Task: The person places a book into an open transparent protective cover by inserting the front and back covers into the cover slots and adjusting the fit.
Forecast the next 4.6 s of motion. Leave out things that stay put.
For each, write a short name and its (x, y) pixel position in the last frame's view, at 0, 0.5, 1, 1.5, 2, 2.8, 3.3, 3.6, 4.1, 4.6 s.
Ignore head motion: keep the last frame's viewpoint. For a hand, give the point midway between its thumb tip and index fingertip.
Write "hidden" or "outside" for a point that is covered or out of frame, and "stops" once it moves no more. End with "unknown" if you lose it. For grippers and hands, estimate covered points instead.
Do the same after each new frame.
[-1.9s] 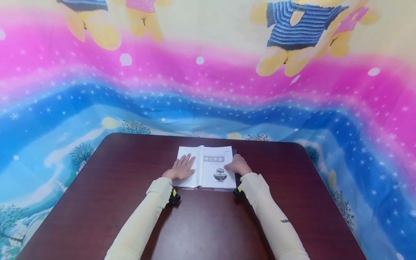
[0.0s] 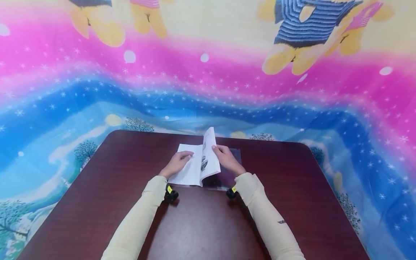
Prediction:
green paperback book: (200, 162) (195, 163) (194, 163) (192, 162) (192, 162) (191, 162) (191, 163) (193, 164) stops
left hand: (194, 155) (186, 149) (182, 144) (180, 141) (180, 141) (178, 142) (176, 145) (180, 149) (196, 150) (199, 144)
right hand: (211, 146) (205, 150) (202, 151) (202, 151) (203, 151) (203, 153) (209, 154) (212, 155) (207, 152) (212, 153)

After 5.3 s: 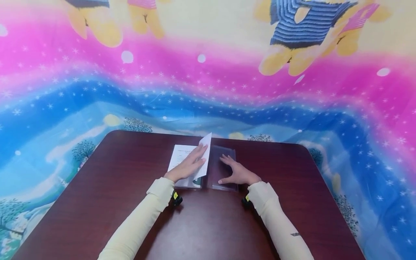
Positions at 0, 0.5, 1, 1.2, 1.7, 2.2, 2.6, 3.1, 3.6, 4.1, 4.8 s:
left hand: (207, 152) (216, 161) (217, 166) (216, 166) (212, 167) stops

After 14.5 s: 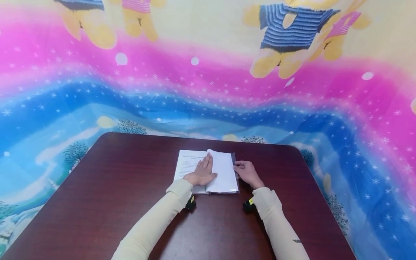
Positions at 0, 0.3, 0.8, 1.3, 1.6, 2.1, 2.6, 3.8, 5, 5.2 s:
green paperback book: (206, 172) (206, 172) (206, 171) (206, 170) (205, 170) (197, 170) (192, 172) stops
transparent plastic book cover: (225, 173) (225, 172) (226, 169) (226, 167) (223, 167) (209, 165) (198, 166) (190, 172) stops
left hand: (216, 164) (216, 163) (215, 160) (214, 159) (214, 157) (210, 153) (199, 152) (180, 174) (183, 175) (186, 179)
right hand: (236, 165) (236, 163) (236, 160) (233, 159) (229, 156) (221, 150) (208, 158) (205, 161) (208, 158) (208, 158)

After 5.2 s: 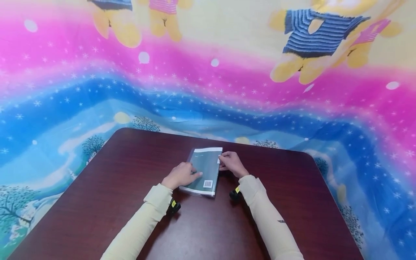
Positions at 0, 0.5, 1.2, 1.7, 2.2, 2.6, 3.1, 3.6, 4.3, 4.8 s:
green paperback book: (203, 171) (205, 170) (203, 165) (204, 163) (203, 159) (206, 158) (211, 153) (212, 152) (215, 158) hidden
transparent plastic book cover: (203, 171) (204, 170) (203, 165) (204, 163) (203, 159) (206, 158) (211, 153) (212, 152) (215, 158) hidden
left hand: (199, 178) (215, 175) (216, 172) (214, 165) (206, 157) (207, 151) (210, 147) (210, 146) (206, 149) unknown
right hand: (221, 159) (221, 155) (221, 152) (219, 148) (218, 150) (217, 156) (217, 158) (222, 160) (230, 161) unknown

